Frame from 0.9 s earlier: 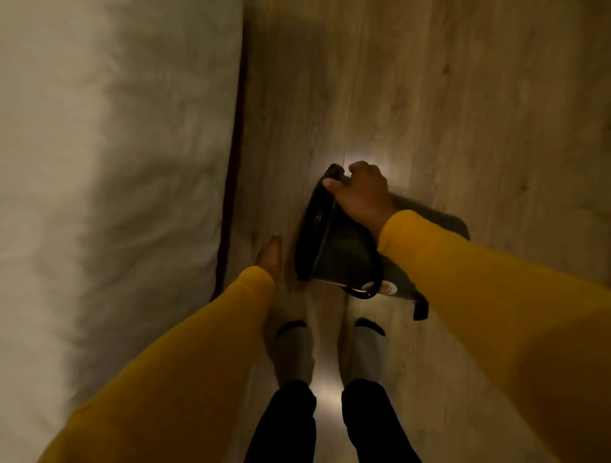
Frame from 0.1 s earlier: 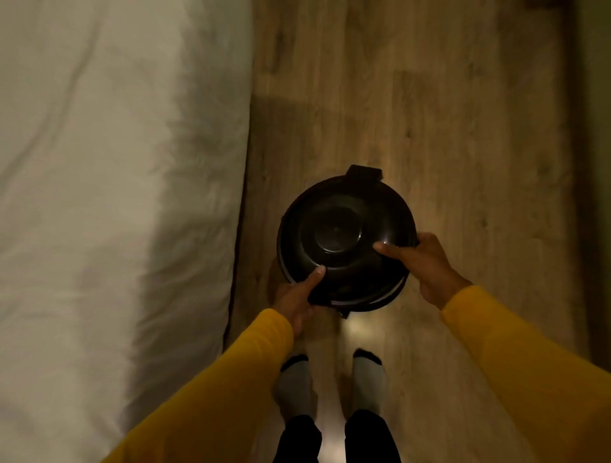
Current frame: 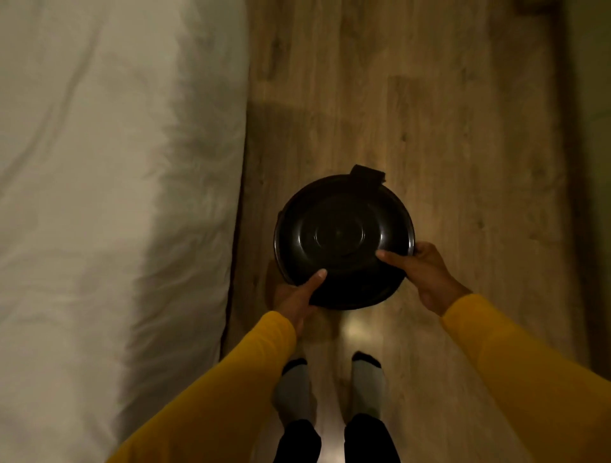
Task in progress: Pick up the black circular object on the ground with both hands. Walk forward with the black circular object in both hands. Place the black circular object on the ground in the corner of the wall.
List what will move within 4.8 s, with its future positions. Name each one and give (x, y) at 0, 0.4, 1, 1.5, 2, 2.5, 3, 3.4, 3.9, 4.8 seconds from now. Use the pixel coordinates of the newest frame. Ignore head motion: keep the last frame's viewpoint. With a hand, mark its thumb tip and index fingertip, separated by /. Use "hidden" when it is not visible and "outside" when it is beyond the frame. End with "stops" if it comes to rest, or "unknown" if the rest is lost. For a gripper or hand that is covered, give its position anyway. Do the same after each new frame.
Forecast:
black round lidded bin: (345, 241) (349, 253) (355, 251) (386, 257) (395, 220) (430, 114) (452, 3) outside outside outside
left hand: (328, 276)/(317, 270) (334, 287)/(313, 277) (324, 295)/(335, 251) (354, 296)/(351, 245) (363, 256)/(366, 208) (396, 150)/(400, 107) (423, 37)/outside outside outside outside
right hand: (375, 257)/(392, 243) (381, 276)/(399, 266) (338, 308)/(350, 264) (377, 312)/(399, 269) (385, 265)/(403, 229) (419, 154)/(435, 126) (447, 35)/(459, 13) outside outside outside

